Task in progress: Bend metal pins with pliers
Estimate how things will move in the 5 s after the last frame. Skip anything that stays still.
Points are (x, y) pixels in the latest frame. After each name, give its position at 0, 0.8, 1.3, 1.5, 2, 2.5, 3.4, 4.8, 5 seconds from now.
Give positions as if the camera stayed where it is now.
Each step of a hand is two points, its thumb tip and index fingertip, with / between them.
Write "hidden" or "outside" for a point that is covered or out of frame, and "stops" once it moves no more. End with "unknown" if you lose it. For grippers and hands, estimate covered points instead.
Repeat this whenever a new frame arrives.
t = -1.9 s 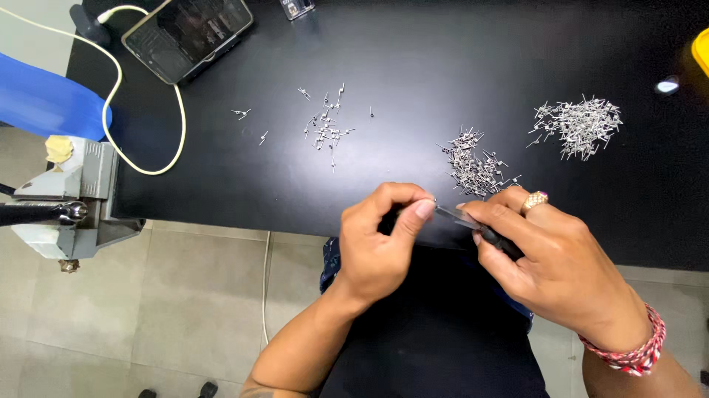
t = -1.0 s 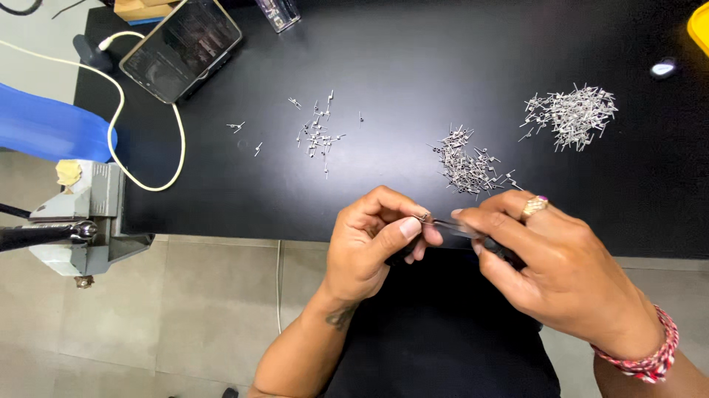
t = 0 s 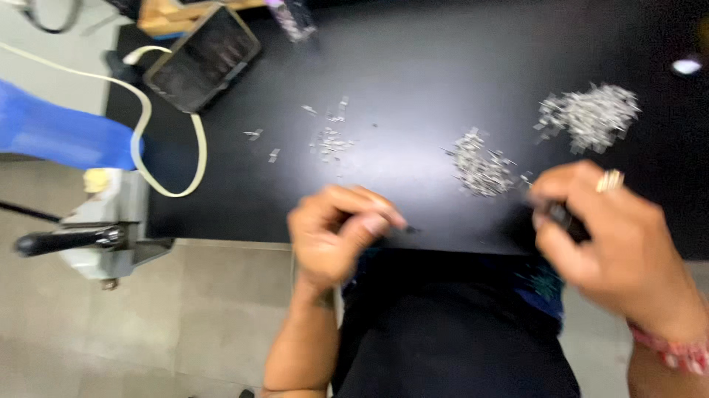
black-handled pliers: (552, 210) (557, 185) (551, 200) (542, 206) (538, 219) (505, 224) (488, 231) (488, 244) (485, 253)
small black tool with yellow tip: (352, 224) (440, 222) (445, 233) (443, 234) (441, 237) (420, 241) (414, 239) (407, 244) (400, 248)
metal pin: hidden (525, 180) (491, 215) (485, 223) (487, 226) (443, 200) (440, 214) (443, 236) (438, 249)
left hand: (382, 218)/(375, 215) (461, 224)/(469, 209) (476, 226)/(488, 218) (478, 228)/(475, 225) (474, 232)/(474, 223) (433, 209)/(441, 200) (428, 207)/(431, 219) (437, 240)/(438, 235) (430, 252)/(429, 247)
right hand: (543, 219)/(535, 199) (536, 191)/(536, 176) (501, 209)/(519, 200) (497, 218)/(516, 205) (499, 221)/(507, 218) (501, 226)/(485, 208) (487, 236)/(466, 220) (497, 245)/(472, 225) (495, 249)/(469, 230)

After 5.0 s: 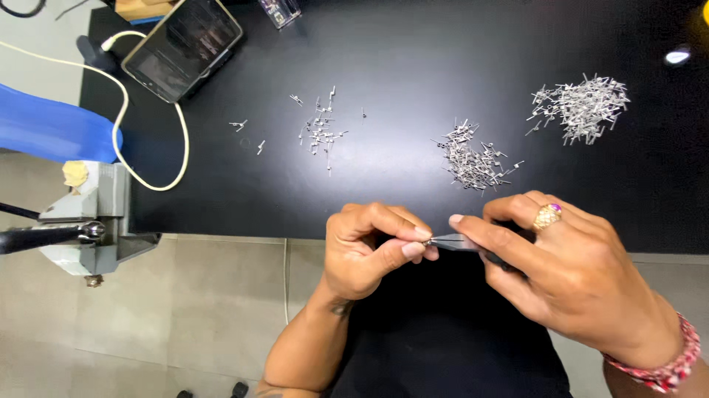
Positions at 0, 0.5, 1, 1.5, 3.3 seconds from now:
black-handled pliers: (476, 245) (546, 182) (557, 186) (551, 201) (479, 237)
small black tool with yellow tip: (390, 240) (280, 167) (409, 215) (445, 230) (404, 258)
metal pin: (429, 241) (310, 161) hidden hidden hidden
metal pin: hidden hidden (510, 186) (488, 215) (435, 224)
left hand: (421, 244)/(419, 239) (298, 139)/(296, 148) (431, 212)/(438, 199) (473, 225)/(468, 212) (428, 236)/(417, 231)
right hand: (486, 241)/(460, 222) (548, 183)/(536, 172) (520, 187)/(531, 174) (504, 214)/(523, 199) (491, 242)/(464, 225)

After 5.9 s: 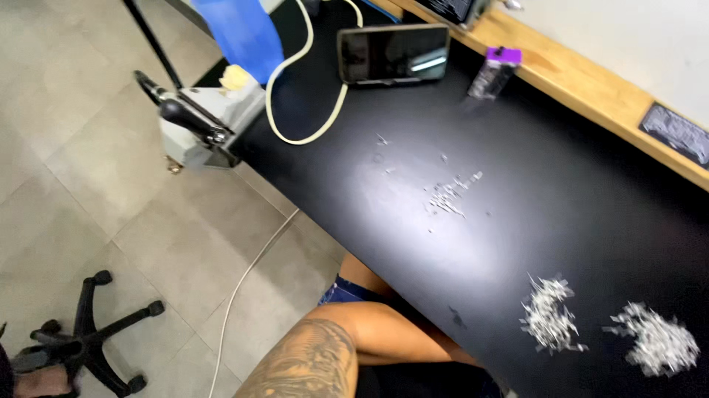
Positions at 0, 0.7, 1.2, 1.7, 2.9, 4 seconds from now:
black-handled pliers: hidden (618, 337) outside outside (601, 379) (580, 384)
small black tool with yellow tip: hidden outside (578, 377) (542, 343) (532, 345) (524, 336)
metal pin: hidden hidden outside (644, 381) (608, 359) (605, 370)
left hand: (29, 342)/(66, 297) outside (611, 395)/(613, 390) (580, 356)/(591, 353) (564, 340)/(563, 337) (562, 344)/(556, 342)

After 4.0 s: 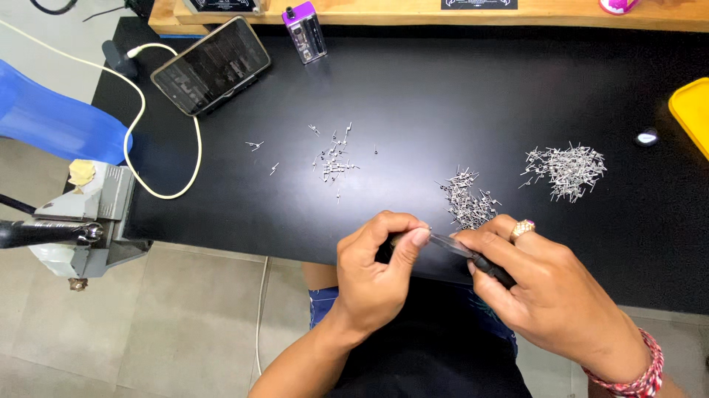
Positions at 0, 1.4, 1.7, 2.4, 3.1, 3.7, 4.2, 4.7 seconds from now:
black-handled pliers: (470, 254) (469, 258) (466, 274) (502, 209) (504, 199) (535, 215) (516, 216) (487, 233)
small black tool with yellow tip: (391, 245) (394, 258) (388, 266) (315, 187) (427, 239) (448, 239) (448, 238) (421, 244)
metal pin: (430, 233) (429, 251) (426, 266) (377, 100) stops
metal pin: hidden hidden hidden hidden hidden (485, 228) (477, 224) (447, 208)
left hand: (422, 232)/(420, 233) (422, 253)/(422, 247) (415, 266)/(413, 264) (341, 169)/(342, 177) (449, 238)/(459, 229) (472, 235)/(473, 225) (466, 231)/(469, 218) (437, 215)/(441, 211)
right hand: (475, 271)/(455, 243) (483, 269)/(456, 239) (482, 276)/(455, 251) (518, 215)/(502, 202) (507, 209)/(499, 195) (492, 230)/(508, 210) (484, 227)/(492, 208) (485, 243)/(470, 224)

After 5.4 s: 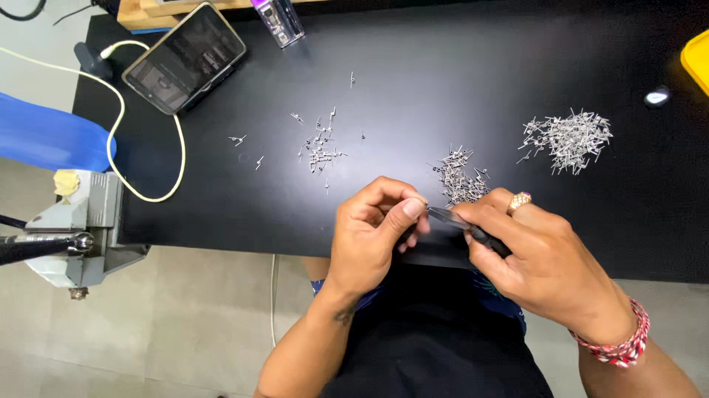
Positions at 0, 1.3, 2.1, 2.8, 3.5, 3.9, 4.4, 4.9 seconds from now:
black-handled pliers: (469, 227) (466, 227) (524, 198) (527, 204) (472, 220) (475, 221) (468, 233) (472, 241)
small black tool with yellow tip: (403, 230) (392, 227) (292, 174) (426, 236) (407, 241) (399, 219) (399, 239) (401, 264)
metal pin: (428, 207) (422, 218) (387, 172) (360, 136) stops
metal pin: hidden hidden hidden (475, 226) (430, 204) (430, 200) (425, 217) (427, 229)
left hand: (419, 207)/(419, 208) (416, 223)/(417, 220) (319, 148)/(306, 168) (461, 233)/(466, 227) (420, 210)/(425, 205) (426, 215)/(432, 198) (417, 210)/(419, 218) (423, 239)/(412, 234)
right hand: (471, 236)/(455, 215) (479, 236)/(452, 214) (521, 204)/(517, 188) (483, 224)/(499, 210) (481, 229)/(458, 212) (477, 232)/(460, 212) (475, 245)/(455, 221) (476, 246)/(453, 229)

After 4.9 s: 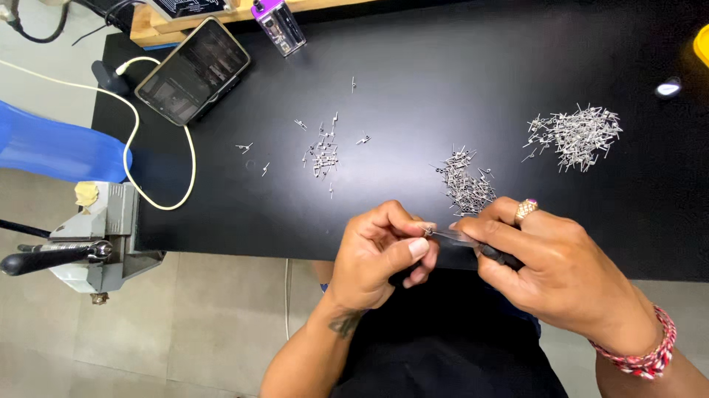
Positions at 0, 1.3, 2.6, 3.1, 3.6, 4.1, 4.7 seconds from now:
black-handled pliers: (474, 243) (526, 171) (504, 196) (456, 221) (460, 227) (465, 234) (468, 242)
small black tool with yellow tip: (402, 269) (294, 195) (403, 237) (392, 246) (384, 228) (389, 244) (394, 253)
metal pin: hidden hidden (451, 216) (413, 206) (414, 209) (421, 216) (418, 227)
left hand: (423, 243)/(412, 238) (325, 171)/(317, 175) (430, 225)/(436, 215) (404, 214)/(409, 209) (411, 222)/(406, 203) (417, 232)/(410, 222) (409, 230)/(413, 226)
right hand: (479, 249)/(455, 232) (527, 185)/(518, 166) (471, 225)/(476, 202) (459, 231)/(440, 214) (466, 239)/(449, 214) (471, 247)/(451, 225) (477, 249)/(452, 229)

